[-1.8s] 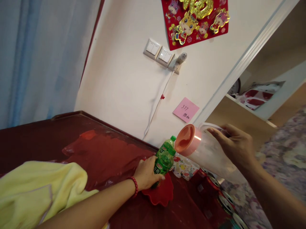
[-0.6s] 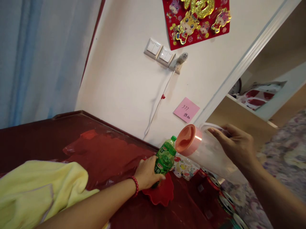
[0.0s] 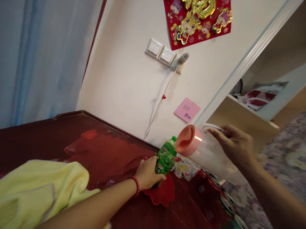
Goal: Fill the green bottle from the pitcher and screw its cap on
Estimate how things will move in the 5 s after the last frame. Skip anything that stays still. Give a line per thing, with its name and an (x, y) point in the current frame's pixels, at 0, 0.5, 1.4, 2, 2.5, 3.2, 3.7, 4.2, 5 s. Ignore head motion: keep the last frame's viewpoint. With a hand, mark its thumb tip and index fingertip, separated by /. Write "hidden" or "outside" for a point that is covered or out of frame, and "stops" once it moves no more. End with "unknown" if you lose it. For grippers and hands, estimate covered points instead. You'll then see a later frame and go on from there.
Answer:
clear pitcher with orange lid: (211, 153) (210, 153) (211, 153) (211, 153) (211, 152) (212, 151) (208, 163) (203, 183) (201, 186)
left hand: (165, 177)/(160, 164) (165, 177)/(160, 164) (165, 177)/(160, 163) (165, 178)/(160, 164) (165, 178)/(160, 164) (166, 178)/(160, 164) (164, 174)/(160, 163) (165, 171)/(161, 160) (167, 170)/(160, 159)
right hand: (210, 130)/(215, 135) (208, 129)/(213, 133) (205, 127)/(210, 131) (204, 126)/(209, 130) (204, 125)/(209, 130) (205, 125)/(211, 130) (223, 141)/(223, 147) (234, 177)/(227, 185) (235, 198)/(222, 198)

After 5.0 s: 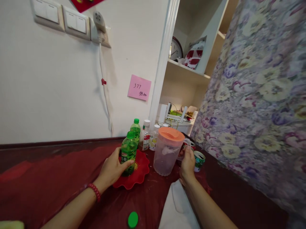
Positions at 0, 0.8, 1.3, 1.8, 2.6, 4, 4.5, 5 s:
green bottle cap: (133, 219) (133, 219) (133, 222) (134, 210) (129, 137) stops
left hand: (133, 158)/(126, 151) (133, 158)/(126, 151) (132, 160)/(127, 152) (131, 163)/(127, 154) (132, 165)/(126, 156) stops
right hand: (188, 146)/(183, 151) (191, 155)/(188, 153) (138, 220)/(135, 216) (135, 203)/(128, 196) (127, 138)/(125, 136) (128, 139)/(124, 138) (127, 139)/(127, 138) (126, 138)/(128, 137)

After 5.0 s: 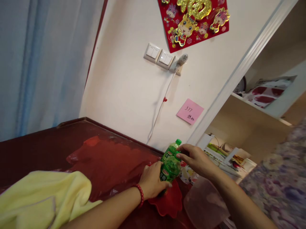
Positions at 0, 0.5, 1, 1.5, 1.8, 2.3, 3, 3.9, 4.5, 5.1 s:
left hand: (171, 185)/(166, 170) (171, 185)/(165, 171) (169, 184)/(165, 171) (166, 180)/(165, 168) stops
right hand: (177, 154)/(176, 154) (177, 156)/(178, 154) (175, 156)/(175, 152) (177, 154)/(172, 151) (175, 151)/(174, 152) (178, 153)/(173, 148) (178, 154)/(173, 149) (176, 153)/(176, 153) (180, 154)/(173, 149) (176, 146)/(181, 154)

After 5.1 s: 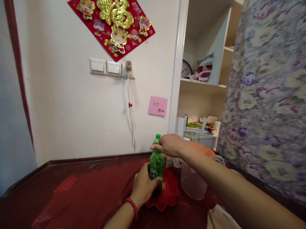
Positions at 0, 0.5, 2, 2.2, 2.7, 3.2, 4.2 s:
green plastic bottle: (156, 170) (156, 170) (161, 173) (161, 176) stops
green bottle cap: (157, 148) (157, 148) (160, 149) (162, 152) stops
left hand: (159, 178)/(155, 168) (159, 178)/(155, 167) (160, 175)/(149, 157) (141, 177)/(130, 157) outside outside unknown
right hand: (151, 146)/(160, 149) (151, 147)/(160, 149) (155, 149)/(160, 149) (155, 152)/(159, 146) outside outside outside

